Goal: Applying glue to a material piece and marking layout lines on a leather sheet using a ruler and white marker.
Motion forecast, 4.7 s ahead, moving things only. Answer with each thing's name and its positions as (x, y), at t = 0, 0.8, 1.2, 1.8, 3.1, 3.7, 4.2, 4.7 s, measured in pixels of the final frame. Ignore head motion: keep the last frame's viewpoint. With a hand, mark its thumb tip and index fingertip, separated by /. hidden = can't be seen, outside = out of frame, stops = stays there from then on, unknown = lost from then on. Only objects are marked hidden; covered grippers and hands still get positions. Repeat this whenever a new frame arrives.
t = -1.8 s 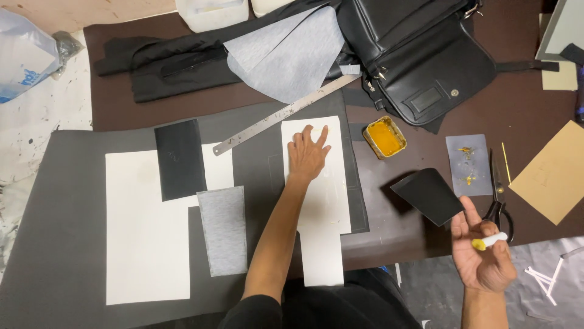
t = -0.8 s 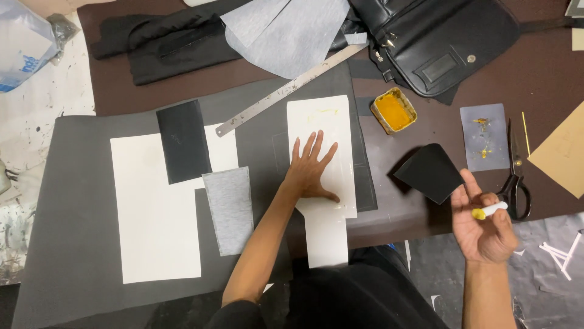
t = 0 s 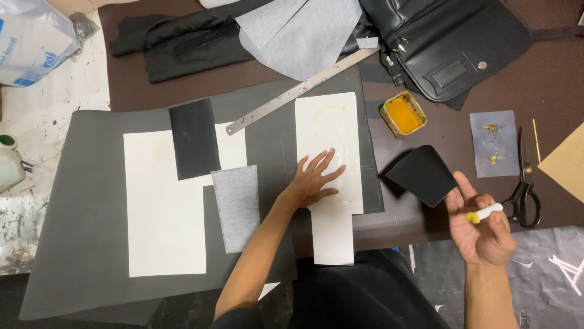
white glue applicator with yellow tip: (485, 213) (473, 207) (477, 206) (473, 206) (424, 185) (416, 111) (409, 116) (427, 109)
tapered black leather piece with grey backing: (422, 175) (411, 174) (416, 170) (410, 173) (331, 158) (327, 161) stops
left hand: (336, 191)/(345, 168) (347, 143)/(329, 118) (354, 130)/(348, 106) (362, 177)/(332, 133) (310, 158)/(297, 137) (307, 168)/(304, 160) (323, 183)/(307, 170) (312, 180)/(305, 170)
right hand: (492, 216)/(479, 206) (481, 208)/(466, 201) (484, 206)/(471, 198) (480, 207)/(465, 200) (432, 184)/(421, 183) (413, 114)/(422, 107) (407, 123)/(412, 114) (425, 113)/(434, 106)

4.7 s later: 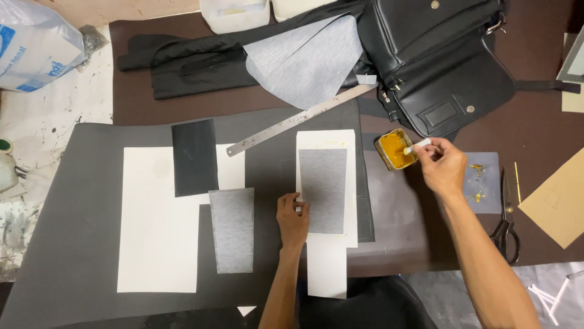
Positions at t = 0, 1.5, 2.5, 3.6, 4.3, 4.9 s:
white glue applicator with yellow tip: (418, 146) (363, 159) (351, 151) (375, 167) (374, 167) (345, 134)
tapered black leather piece with grey backing: (322, 191) (295, 176) (295, 179) (321, 180) stops
left hand: (306, 205)/(300, 195) (312, 177)/(311, 159) (306, 171)/(299, 149) (314, 174)/(296, 152) (332, 192)/(323, 168) (317, 184)/(308, 161)
right hand: (416, 150)/(424, 144) (363, 161)/(367, 149) (350, 154)/(355, 147) (375, 167)/(380, 160) (373, 167)/(378, 161) (343, 140)/(346, 127)

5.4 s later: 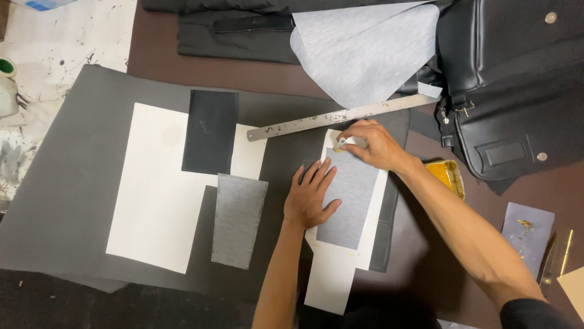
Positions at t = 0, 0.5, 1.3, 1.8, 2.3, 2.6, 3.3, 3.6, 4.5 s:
white glue applicator with yellow tip: (340, 143) (331, 145) (330, 147) (336, 151) (335, 148) (345, 152) (351, 152) (358, 156) (454, 171)
right hand: (341, 148)/(339, 140) (332, 148)/(330, 144) (330, 149)/(333, 149) (336, 153)/(340, 150) (333, 152)/(338, 150) (346, 153)/(350, 152) (352, 151)/(356, 151) (359, 155)/(362, 155) (452, 176)/(461, 167)

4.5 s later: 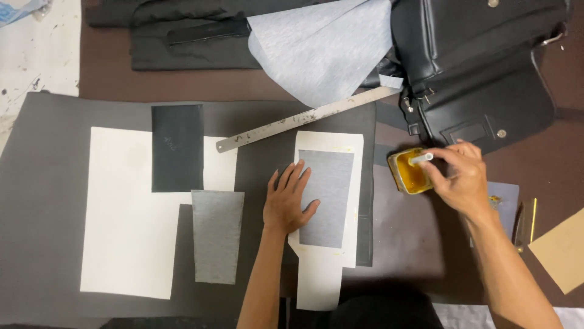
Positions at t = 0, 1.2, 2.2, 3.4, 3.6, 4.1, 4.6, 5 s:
white glue applicator with yellow tip: (421, 159) (439, 190) (352, 154) (328, 154) (313, 151) (340, 149) (354, 152) (327, 153)
right hand: (420, 164)/(426, 154) (442, 193)/(440, 178) (356, 155)/(354, 154) (331, 154)/(332, 152) (314, 151)/(315, 150) (346, 149)/(343, 146) (359, 153)/(358, 149) (329, 153)/(330, 151)

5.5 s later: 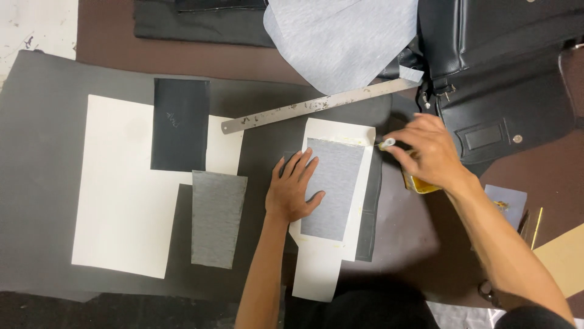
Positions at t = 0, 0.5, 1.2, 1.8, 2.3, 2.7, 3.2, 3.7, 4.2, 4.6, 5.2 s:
white glue applicator with yellow tip: (387, 143) (429, 162) (455, 188) (428, 168) (456, 187) (439, 206) (373, 152) (368, 146) (374, 148) (366, 149) (363, 160)
right hand: (387, 147)/(388, 140) (428, 166)/(432, 158) (457, 188)/(465, 186) (428, 173)/(432, 167) (457, 188)/(466, 183) (442, 207)/(445, 200) (373, 156)/(378, 147) (368, 150)/(371, 145) (374, 151)/(379, 147) (366, 154)/(370, 149) (362, 163)/(366, 158)

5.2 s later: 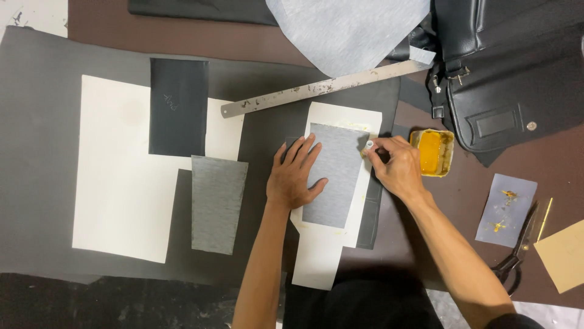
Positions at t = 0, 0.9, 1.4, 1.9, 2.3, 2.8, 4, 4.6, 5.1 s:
white glue applicator with yellow tip: (368, 147) (373, 162) (379, 179) (433, 148) (459, 168) (412, 190) (355, 198) (349, 219) (369, 177)
left hand: (326, 178)/(321, 145) (326, 179)/(321, 145) (327, 178)/(321, 144) (327, 179)/(320, 145) (328, 180)/(321, 145) (335, 195)/(321, 146) stops
right hand: (367, 151)/(371, 145) (374, 167)/(378, 162) (377, 183)/(383, 178) (433, 151)/(438, 146) (460, 169)/(468, 165) (411, 192)/(419, 185) (355, 200)/(358, 196) (349, 221)/(351, 219) (369, 179)/(376, 176)

